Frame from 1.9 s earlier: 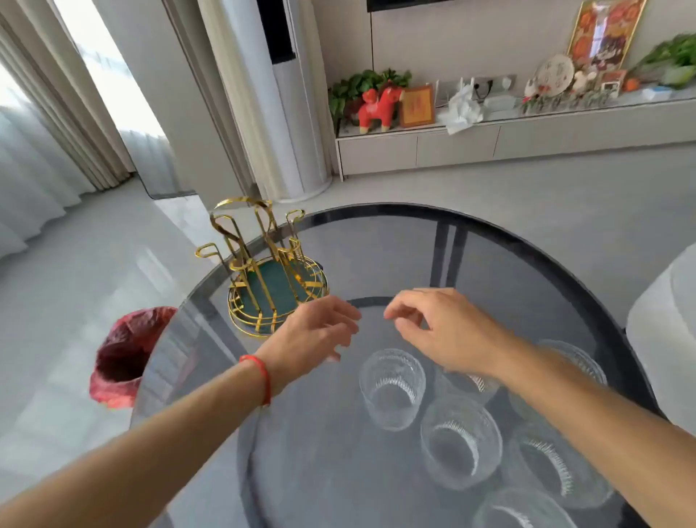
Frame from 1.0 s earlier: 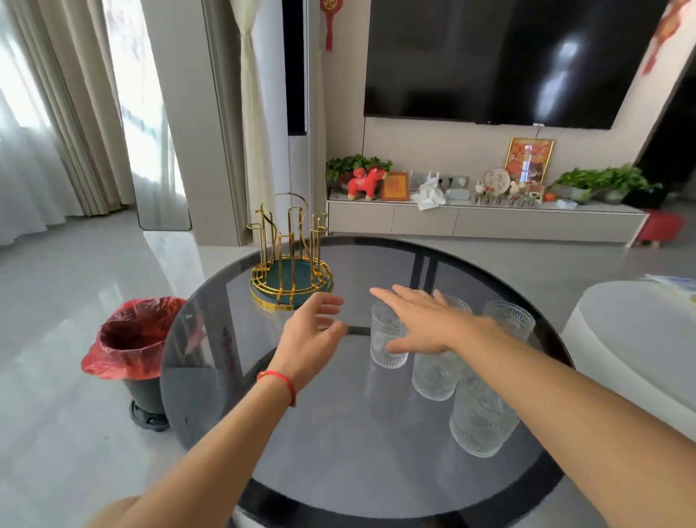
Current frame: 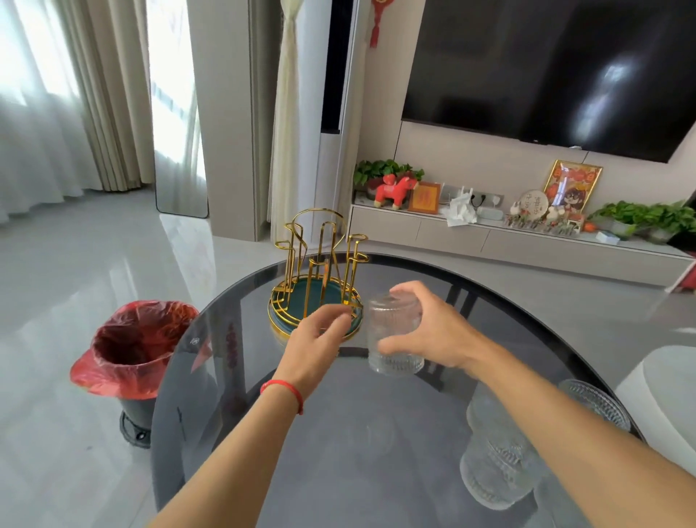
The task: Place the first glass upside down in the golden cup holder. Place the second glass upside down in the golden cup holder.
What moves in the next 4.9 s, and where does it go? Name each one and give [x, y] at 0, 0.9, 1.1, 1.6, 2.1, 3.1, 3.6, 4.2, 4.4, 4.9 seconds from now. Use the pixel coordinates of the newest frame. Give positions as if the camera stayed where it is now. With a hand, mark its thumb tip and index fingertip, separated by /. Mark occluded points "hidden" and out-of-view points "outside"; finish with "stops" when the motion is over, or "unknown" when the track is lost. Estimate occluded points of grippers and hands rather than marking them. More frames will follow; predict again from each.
ribbed clear glass: [395, 333] [344, 204] [329, 223] [328, 239] stops
ribbed clear glass: [499, 468] [499, 468] [499, 468] [499, 468] [499, 468] [499, 468] [459, 416] [385, 347] [392, 332] [362, 162]
left hand: [352, 316]/[355, 306] [324, 355]/[330, 316] [323, 355]/[329, 315] [323, 359]/[330, 317] [331, 354]/[335, 314] [478, 492]/[471, 426] [428, 406]/[438, 415] [420, 336]/[395, 304] [349, 316]/[357, 327] [332, 351]/[330, 319]
right hand: [375, 347]/[388, 291] [333, 199]/[358, 179] [322, 221]/[337, 193] [327, 253]/[328, 223] [379, 251]/[378, 237] [482, 458]/[531, 418] [456, 422]/[472, 359] [368, 369]/[397, 304] [369, 325]/[402, 289] [345, 149]/[384, 136]

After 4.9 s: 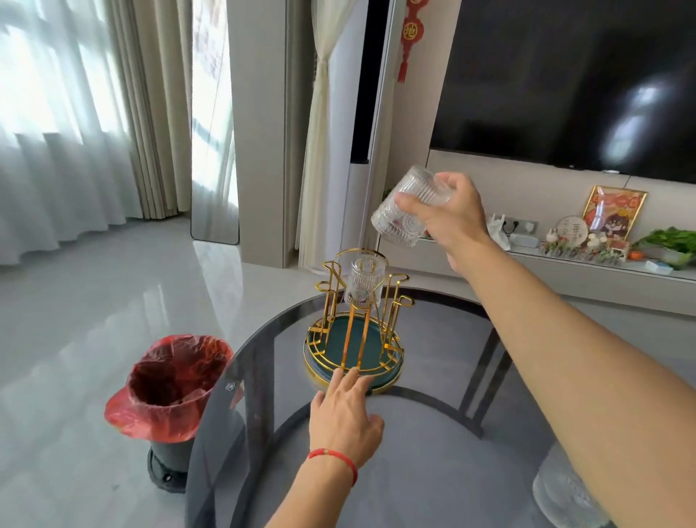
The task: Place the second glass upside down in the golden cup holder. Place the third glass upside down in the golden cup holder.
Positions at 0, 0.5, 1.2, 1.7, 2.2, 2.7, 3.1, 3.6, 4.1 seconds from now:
ribbed clear glass: [410, 206] [336, 230] [329, 285] stops
ribbed clear glass: outside outside outside outside outside outside outside [479, 493] [442, 384]
left hand: [375, 407]/[372, 368] [367, 408]/[365, 363] [364, 410]/[361, 367] [370, 414]/[367, 372] [422, 438]/[422, 382] outside outside [497, 452]/[459, 416] [383, 368]/[387, 359]
right hand: [395, 195]/[432, 178] [322, 223]/[349, 200] [325, 275]/[340, 261] [332, 249]/[340, 240] [435, 392]/[434, 325] outside outside outside/[495, 451] [423, 382]/[446, 348]

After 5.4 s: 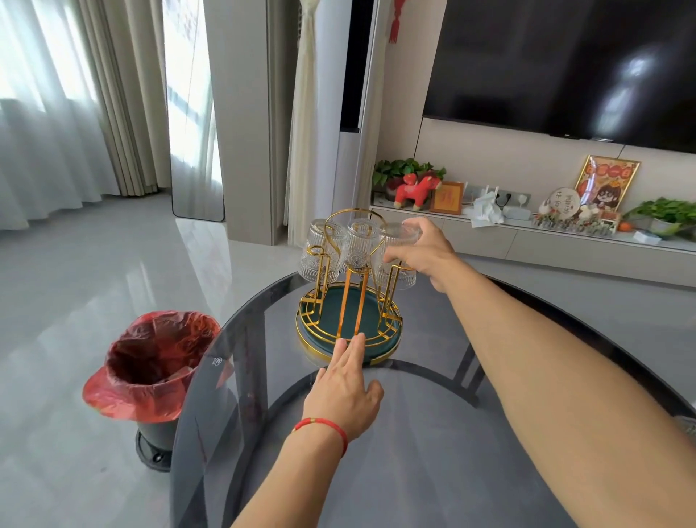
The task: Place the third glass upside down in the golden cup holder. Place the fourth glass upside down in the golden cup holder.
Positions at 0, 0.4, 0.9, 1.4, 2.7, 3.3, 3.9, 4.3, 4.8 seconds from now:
ribbed clear glass: [595, 450] [595, 450] [595, 450] [595, 450] [419, 359] [339, 212] [321, 267] [312, 275] [318, 277]
left hand: [375, 376]/[362, 328] [373, 376]/[357, 326] [443, 388]/[420, 313] [543, 495]/[516, 403] [450, 329]/[413, 294] [293, 325]/[312, 326] [290, 328]/[292, 331] [294, 327]/[297, 329] [432, 384]/[437, 376]
right hand: [381, 257]/[400, 225] [382, 264]/[392, 231] [454, 304]/[450, 288] [682, 477]/[669, 452] [407, 382]/[414, 291] [320, 201]/[361, 165] [302, 259]/[337, 223] [294, 273]/[335, 239] [480, 420]/[480, 388]

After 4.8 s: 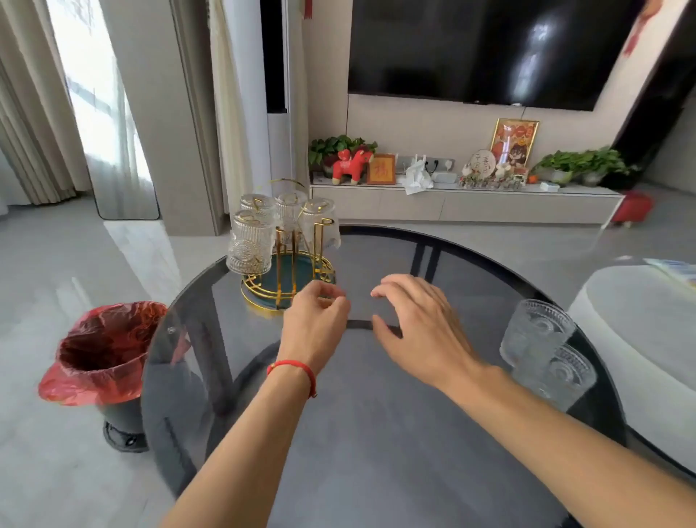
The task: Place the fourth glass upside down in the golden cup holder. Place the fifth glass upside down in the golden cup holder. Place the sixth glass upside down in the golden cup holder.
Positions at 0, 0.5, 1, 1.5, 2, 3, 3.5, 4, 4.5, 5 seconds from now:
ribbed clear glass: [560, 378] [553, 395] [513, 364] [356, 314] [347, 192] [318, 241] stops
ribbed clear glass: [535, 333] [535, 333] [535, 333] [535, 333] [535, 333] [535, 333] [535, 333] [525, 337] [419, 324] [317, 247]
left hand: [342, 299]/[347, 294] [452, 386]/[455, 362] [456, 353]/[441, 354] [362, 281]/[329, 277] [306, 324]/[294, 290] [302, 335]/[291, 293] [342, 327]/[335, 291] [378, 344]/[379, 317] [411, 301]/[390, 299] [266, 251]/[273, 249]
right hand: [381, 319]/[380, 298] [527, 368]/[568, 335] [506, 358]/[531, 315] [337, 338]/[354, 292] [326, 202]/[364, 181] [304, 257]/[335, 223] [465, 331]/[471, 302] [506, 330]/[549, 300] [424, 324]/[431, 317] [298, 265]/[324, 224]

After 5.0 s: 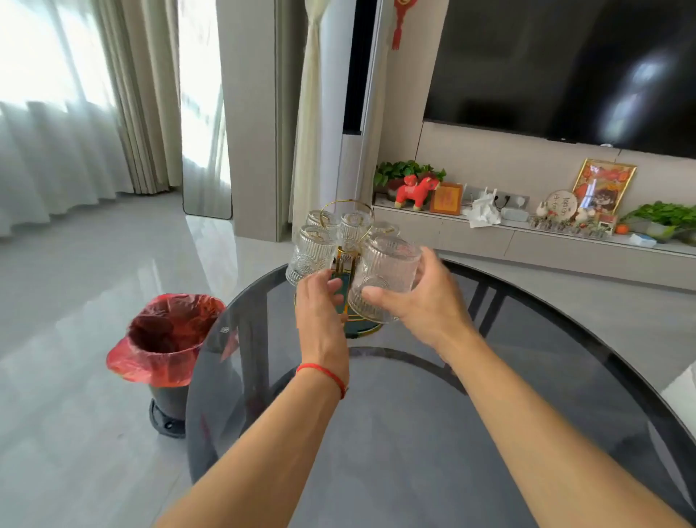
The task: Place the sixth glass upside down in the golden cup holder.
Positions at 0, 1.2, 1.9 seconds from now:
ribbed clear glass: [384, 278] [339, 269] [343, 273]
left hand: [330, 273]/[337, 271] [307, 295]/[293, 293] [316, 296]/[304, 286]
right hand: [361, 294]/[393, 254] [321, 270]/[345, 237] [378, 318]/[388, 286]

